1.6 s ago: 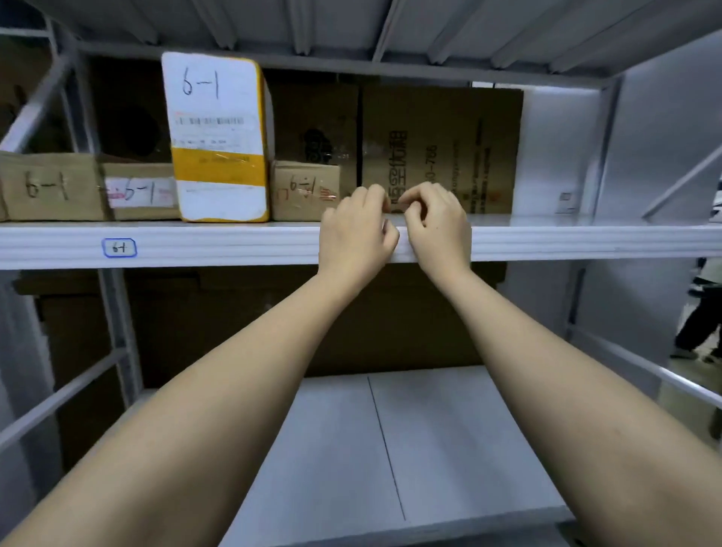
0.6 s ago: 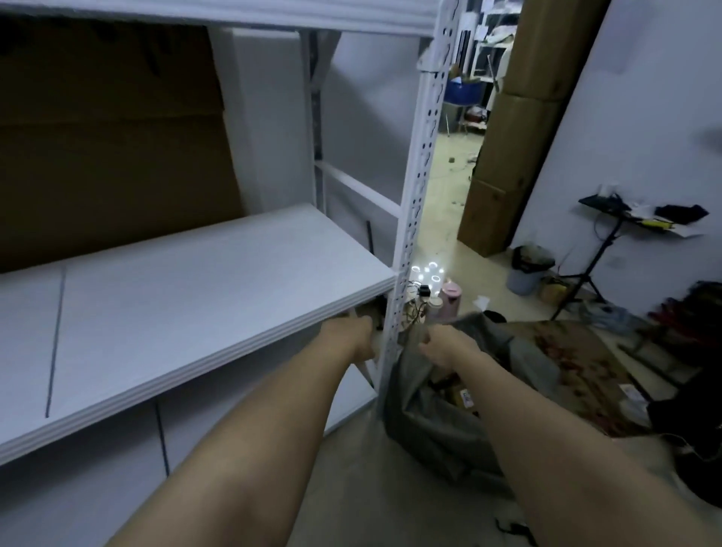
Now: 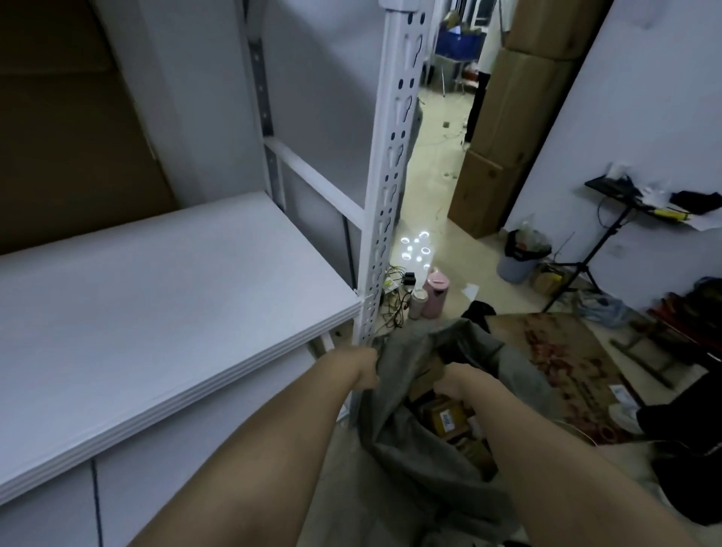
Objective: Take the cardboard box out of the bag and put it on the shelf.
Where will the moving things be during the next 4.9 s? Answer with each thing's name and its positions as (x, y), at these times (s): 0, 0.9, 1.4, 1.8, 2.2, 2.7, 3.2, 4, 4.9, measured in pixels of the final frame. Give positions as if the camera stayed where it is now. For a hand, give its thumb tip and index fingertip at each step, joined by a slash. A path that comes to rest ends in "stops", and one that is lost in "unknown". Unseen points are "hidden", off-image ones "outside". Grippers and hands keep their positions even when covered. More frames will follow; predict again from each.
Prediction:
cardboard box with white shipping label: (425, 377) (425, 377) (425, 377) (425, 377) (425, 377) (425, 375) (439, 373) (433, 354) (446, 361)
gray-green woven bag: (451, 429) (460, 394) (463, 410) (461, 410) (454, 420) (457, 437) stops
left hand: (376, 376)/(368, 361) (428, 380)/(422, 368) (414, 380)/(410, 367) (406, 362)/(399, 348) (399, 386)/(393, 375) (410, 363)/(399, 386) (425, 371)/(409, 393) (428, 389)/(428, 341) (438, 346)/(417, 358)
right hand: (428, 384)/(435, 390) (450, 367)/(456, 363) (437, 373)/(442, 362) (435, 369)/(443, 352) (430, 336)/(434, 332) (441, 355)/(448, 360) (470, 365)/(465, 370) (447, 334)/(435, 357) (462, 350)/(451, 365)

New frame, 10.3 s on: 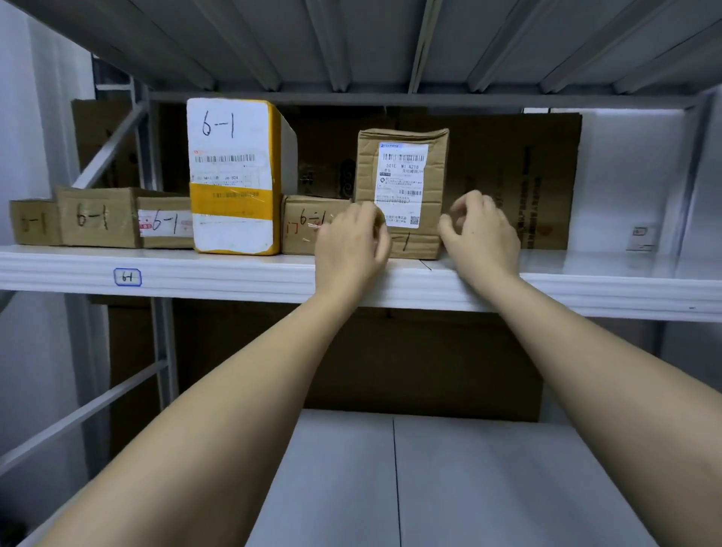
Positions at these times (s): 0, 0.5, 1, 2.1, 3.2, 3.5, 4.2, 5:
left hand: (382, 222)/(376, 225) (587, 434)/(562, 402) outside outside outside outside outside outside
right hand: (446, 209)/(455, 207) (634, 418)/(624, 413) outside outside outside outside outside outside

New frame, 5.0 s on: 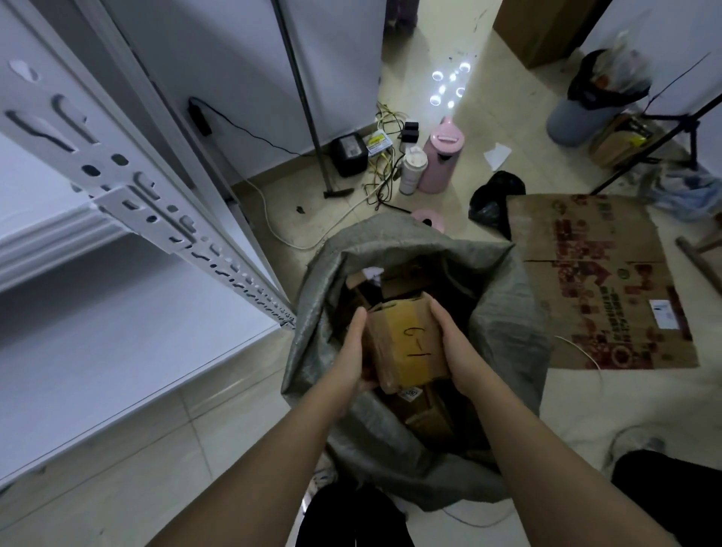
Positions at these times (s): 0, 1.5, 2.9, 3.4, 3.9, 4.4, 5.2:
small box with yellow tape: (404, 343) (198, 501) hidden hidden hidden hidden hidden
left hand: (365, 309)/(381, 321) (80, 446)/(166, 442) unknown
right hand: (427, 298)/(414, 296) (168, 444)/(207, 461) unknown

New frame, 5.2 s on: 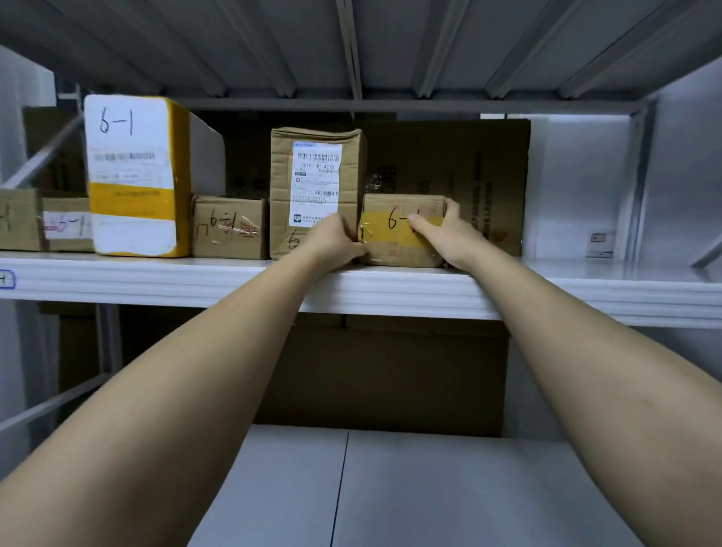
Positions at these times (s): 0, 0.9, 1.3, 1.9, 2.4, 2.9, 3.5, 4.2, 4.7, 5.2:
left hand: (367, 247)/(355, 238) (356, 219)/(356, 206) (371, 205)/(393, 179) (359, 204)/(371, 179) (367, 200)/(383, 173) (459, 297)/(460, 274) outside outside outside outside
right hand: (408, 211)/(443, 194) (422, 236)/(447, 208) (421, 236)/(442, 183) (429, 234)/(443, 188) (442, 228)/(461, 186) (526, 287)/(515, 277) outside outside outside outside

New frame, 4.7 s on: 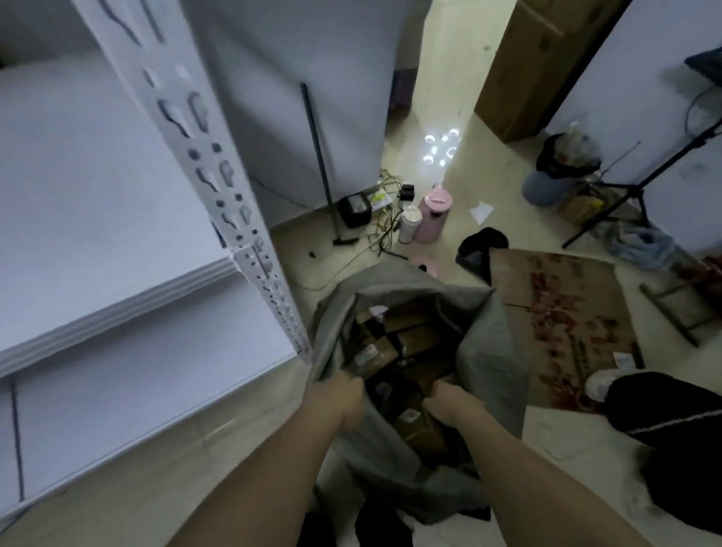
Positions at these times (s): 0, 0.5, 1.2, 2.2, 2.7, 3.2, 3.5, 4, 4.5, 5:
cardboard box with 2097 sticker: (420, 432) (420, 432) (409, 439) (412, 431) (392, 361) (394, 309) (391, 307) (389, 302) (413, 280) (392, 271)
gray-green woven bag: (417, 383) (414, 378) (413, 389) (414, 404) stops
left hand: (366, 399)/(357, 390) (403, 440)/(401, 405) (390, 446)/(378, 449) (396, 421)/(378, 433) (399, 347)/(359, 367) (406, 318)/(311, 301) (404, 355)/(306, 275) (374, 375)/(382, 271) (390, 323)/(360, 234) (358, 252)/(363, 273)
right hand: (425, 395)/(433, 394) (413, 417)/(435, 416) (437, 426)/(440, 442) (436, 419)/(426, 434) (424, 348)/(425, 355) (411, 333)/(434, 300) (464, 260)/(419, 290) (438, 255)/(411, 294) (461, 264)/(430, 281) (462, 286)/(438, 285)

